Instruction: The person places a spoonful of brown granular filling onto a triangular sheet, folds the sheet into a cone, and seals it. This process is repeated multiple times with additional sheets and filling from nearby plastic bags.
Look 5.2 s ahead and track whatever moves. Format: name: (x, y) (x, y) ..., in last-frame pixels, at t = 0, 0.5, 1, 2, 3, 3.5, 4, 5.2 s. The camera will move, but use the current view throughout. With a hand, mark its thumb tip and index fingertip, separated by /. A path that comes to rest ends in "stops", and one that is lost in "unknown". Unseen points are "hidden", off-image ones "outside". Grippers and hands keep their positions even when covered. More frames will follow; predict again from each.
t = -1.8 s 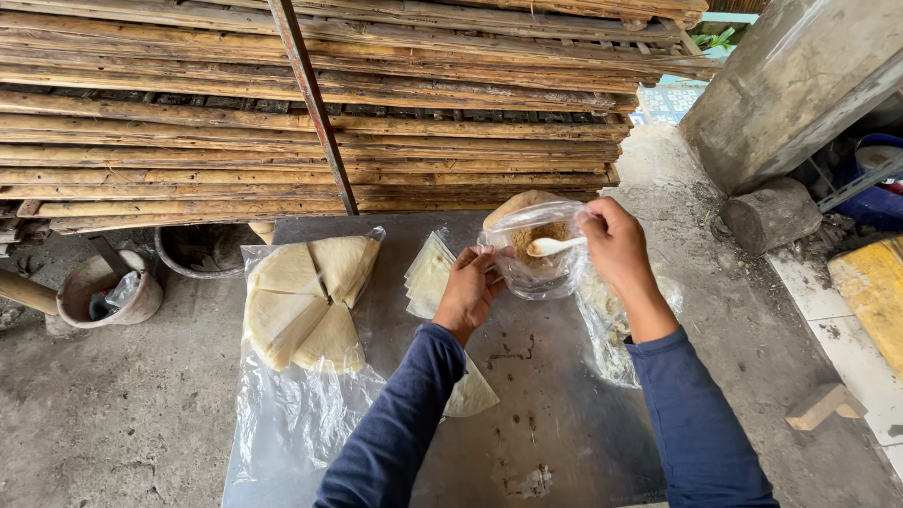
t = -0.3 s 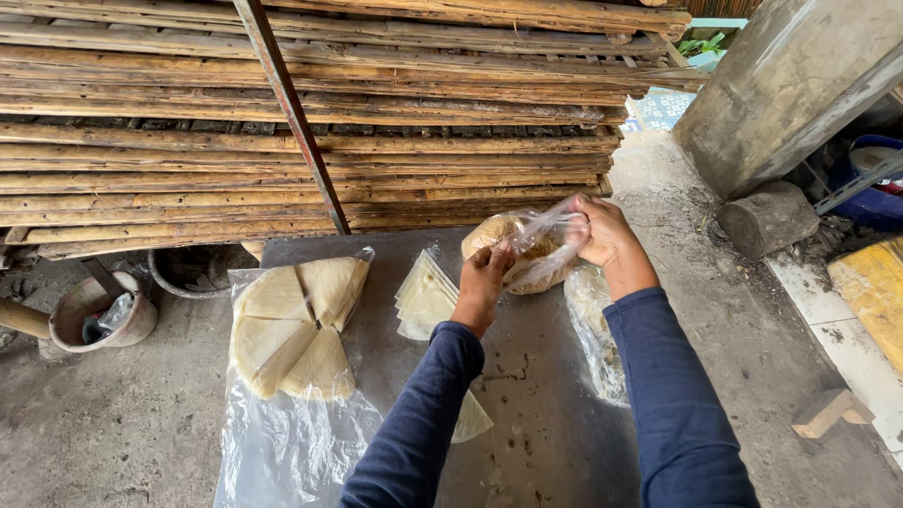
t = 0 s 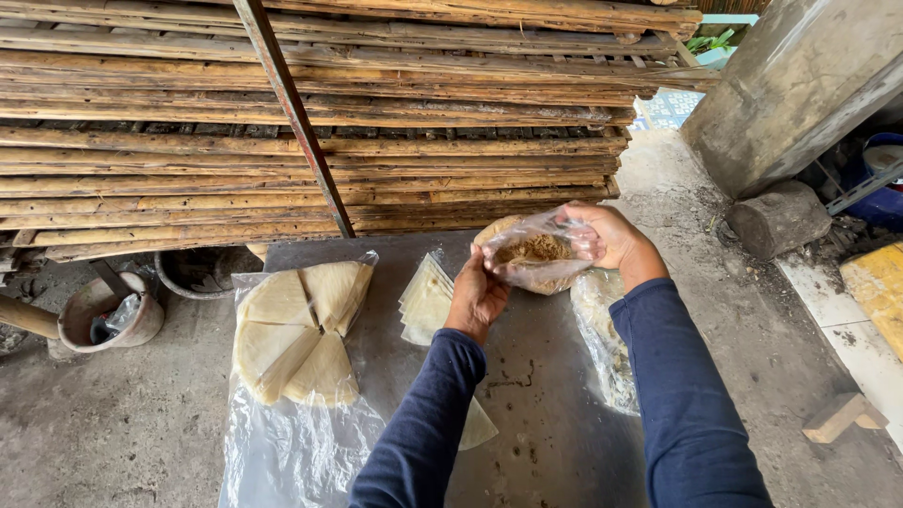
white plastic spoon: hidden (528, 262) (528, 262) hidden (551, 283) (572, 280) (473, 427) (548, 297)
triangular pastry sheet: (477, 423) (477, 423) (477, 423) (477, 423) (448, 452) (433, 449) (426, 452) (422, 456)
left hand: (476, 245)/(494, 246) (482, 253)/(490, 259) (495, 267)/(498, 272) (444, 423)/(430, 408) (439, 439)/(430, 432) (424, 435)/(415, 423) (418, 439)/(412, 429) (422, 442)/(418, 432)
right hand: (571, 210)/(565, 223) (557, 232)/(563, 220) (577, 303)/(576, 300) (543, 259)/(533, 248) (570, 284)/(571, 280) (604, 282)/(600, 278) (515, 419)/(509, 412) (586, 310)/(582, 299)

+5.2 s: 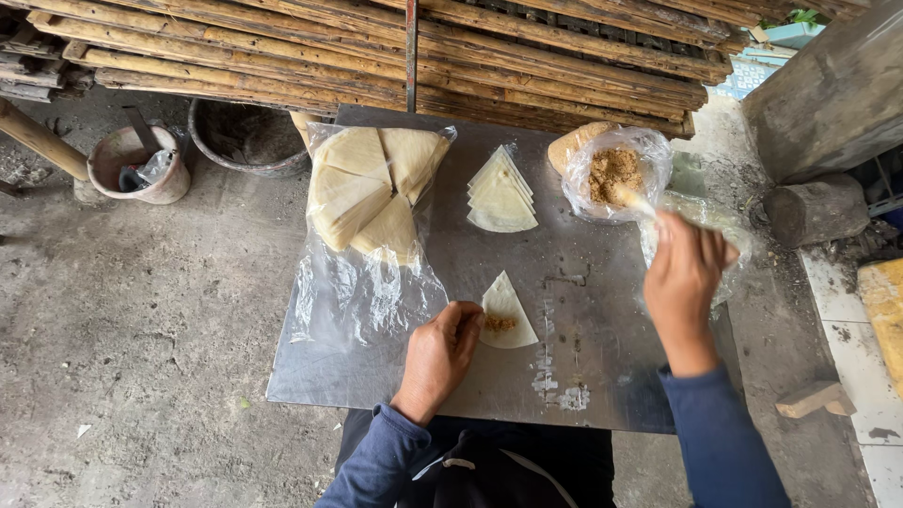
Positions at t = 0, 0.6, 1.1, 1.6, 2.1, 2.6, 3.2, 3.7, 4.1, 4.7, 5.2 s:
white plastic spoon: (636, 202) (623, 175) stops
triangular pastry sheet: (505, 316) (507, 313) (504, 311) (506, 311) (503, 309) (502, 302) (503, 301) (504, 298) stops
left hand: (481, 320)/(476, 312) (485, 326)/(484, 314) (490, 330)/(487, 318) (492, 330)/(489, 316) (492, 330)/(490, 316) (490, 330)/(492, 315) (483, 333)/(495, 314) (496, 326)/(495, 314) (499, 308)/(499, 299) (494, 309)/(493, 301) (493, 312)/(490, 307)
right hand: (660, 228)/(659, 216) (535, 347)/(533, 330) (525, 334)/(523, 324) (529, 341)/(528, 326) (522, 330)/(514, 314) (511, 338)/(506, 328) (512, 340)/(511, 321) (518, 322)/(511, 311) (518, 309)/(512, 300) (510, 327)/(509, 316) (515, 312)/(511, 299)

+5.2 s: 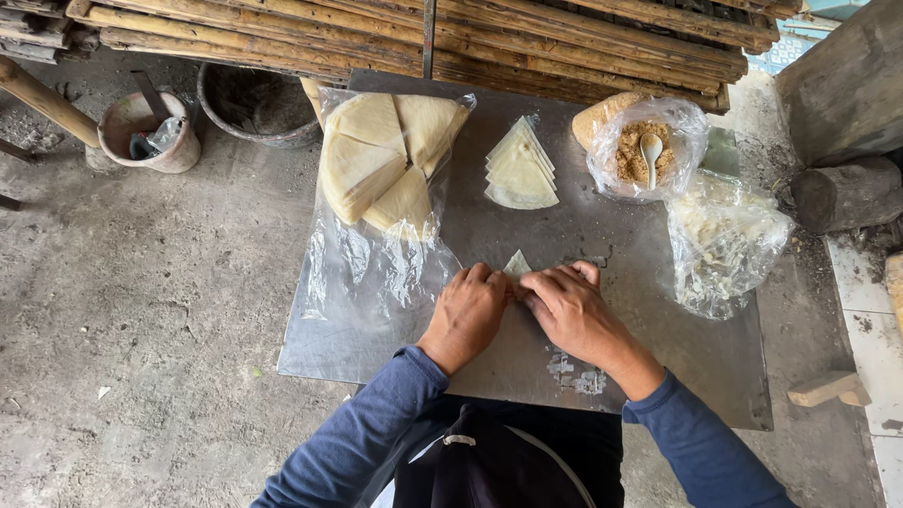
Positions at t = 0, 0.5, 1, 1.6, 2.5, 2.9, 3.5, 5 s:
triangular pastry sheet: (515, 278) (517, 278) (517, 276) (515, 274) (507, 251) (518, 244) (543, 322) hidden
left hand: (505, 297)/(502, 292) (505, 292)/(501, 283) (505, 291)/(502, 280) (500, 282)/(500, 273) (485, 273)/(491, 239) (485, 272)/(486, 240) (488, 274)/(490, 248) (479, 185)/(478, 174)
right hand: (528, 299)/(524, 285) (522, 299)/(521, 290) (524, 292)/(521, 282) (522, 292)/(520, 270) (515, 275)/(519, 240) (526, 264)/(525, 228) (559, 333)/(557, 325) (512, 207)/(507, 193)

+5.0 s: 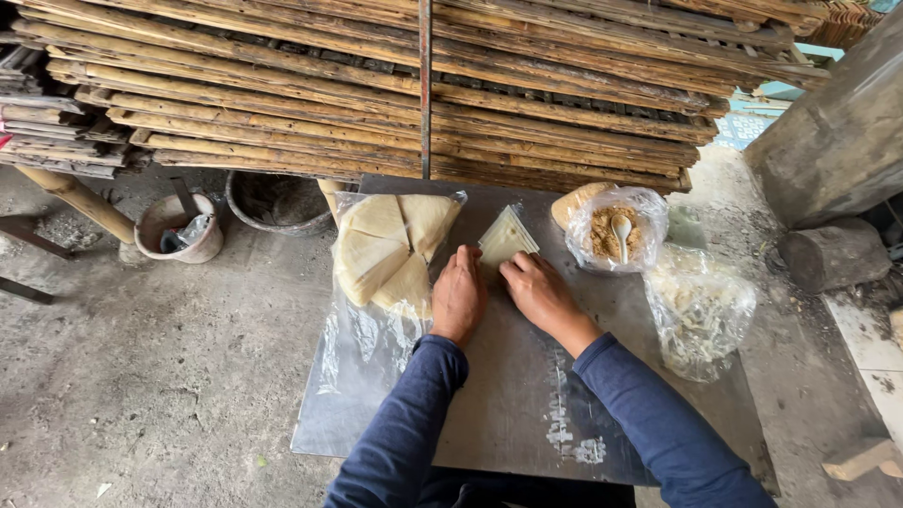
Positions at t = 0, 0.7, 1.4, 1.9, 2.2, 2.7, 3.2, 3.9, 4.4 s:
triangular pastry sheet: (501, 247) (564, 222) (516, 352) (522, 359) stops
small white pastry scrap: hidden hidden (534, 280) (534, 280) (537, 281) (599, 328) hidden hidden hidden
left hand: (476, 263)/(474, 252) (482, 258)/(479, 255) (482, 356)/(470, 359) (493, 371)/(478, 367) (492, 369)/(478, 366) (492, 370)/(480, 367) (492, 374)/(480, 368) (496, 376)/(482, 368) (493, 371)/(490, 357)
right hand: (506, 280)/(501, 268) (569, 203)/(568, 203) (515, 387)/(511, 376) (555, 287)/(544, 266) (543, 279)/(540, 274) (616, 326)/(608, 320) (756, 386)/(728, 338) (709, 333)/(712, 315) (635, 253)/(641, 245)

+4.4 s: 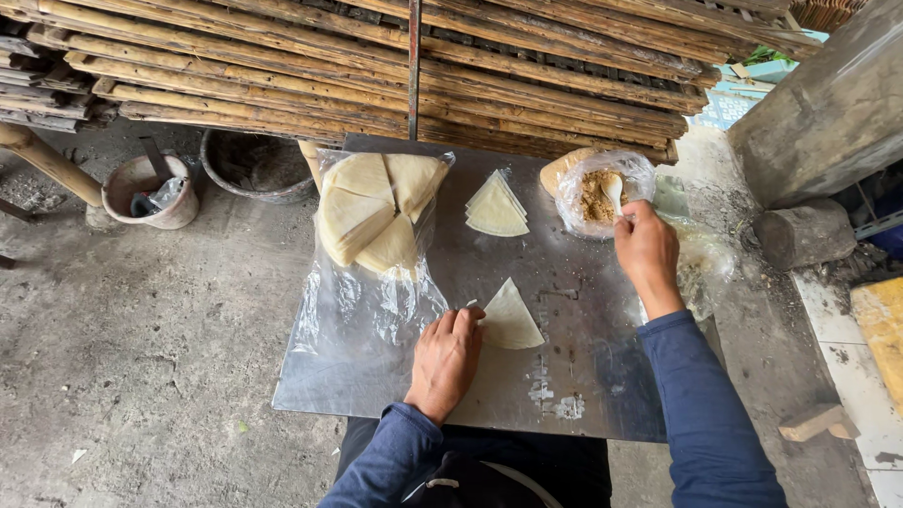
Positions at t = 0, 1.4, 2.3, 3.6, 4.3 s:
white plastic spoon: (615, 195) (612, 238) (515, 321) (602, 200) (602, 200)
right hand: (620, 219)/(626, 211) (651, 257)/(642, 252) (559, 342)/(548, 330) (555, 318)/(548, 301) (538, 336)/(534, 327)

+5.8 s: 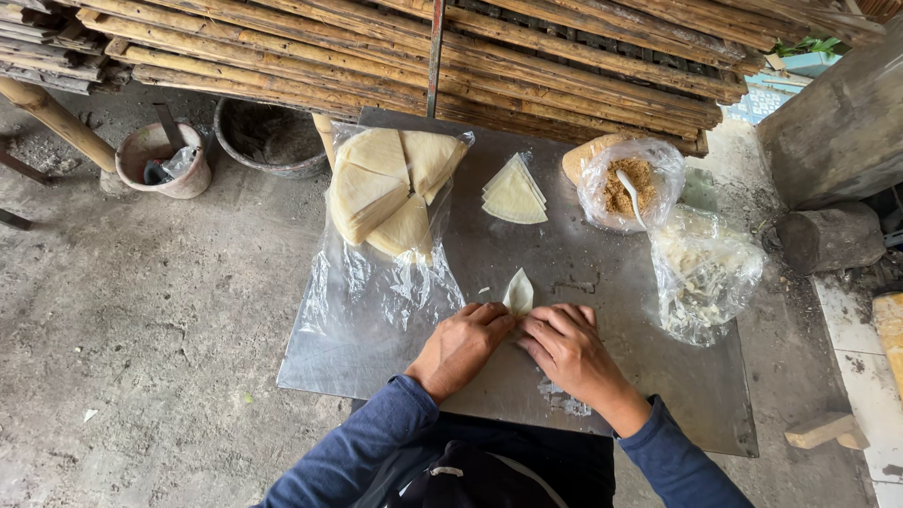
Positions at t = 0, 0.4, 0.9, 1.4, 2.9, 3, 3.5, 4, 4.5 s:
triangular pastry sheet: (518, 301) (518, 301) (518, 299) (521, 293) (518, 294) (519, 291) (519, 289) (516, 286) (509, 280)
left hand: (494, 336)/(510, 316) (507, 335)/(509, 319) (510, 327)/(509, 315) (511, 307)/(514, 298) (508, 307)/(502, 298) (510, 307)/(504, 298) (506, 298)/(501, 291) (504, 292)/(501, 287) (491, 286)/(501, 269)
right hand: (524, 343)/(525, 327) (528, 339)/(524, 323) (531, 327)/(524, 313) (530, 311)/(526, 302) (519, 318)/(522, 309) (521, 312)/(523, 303) (521, 308)/(523, 299) (524, 301)/(524, 290) (522, 305)/(523, 275)

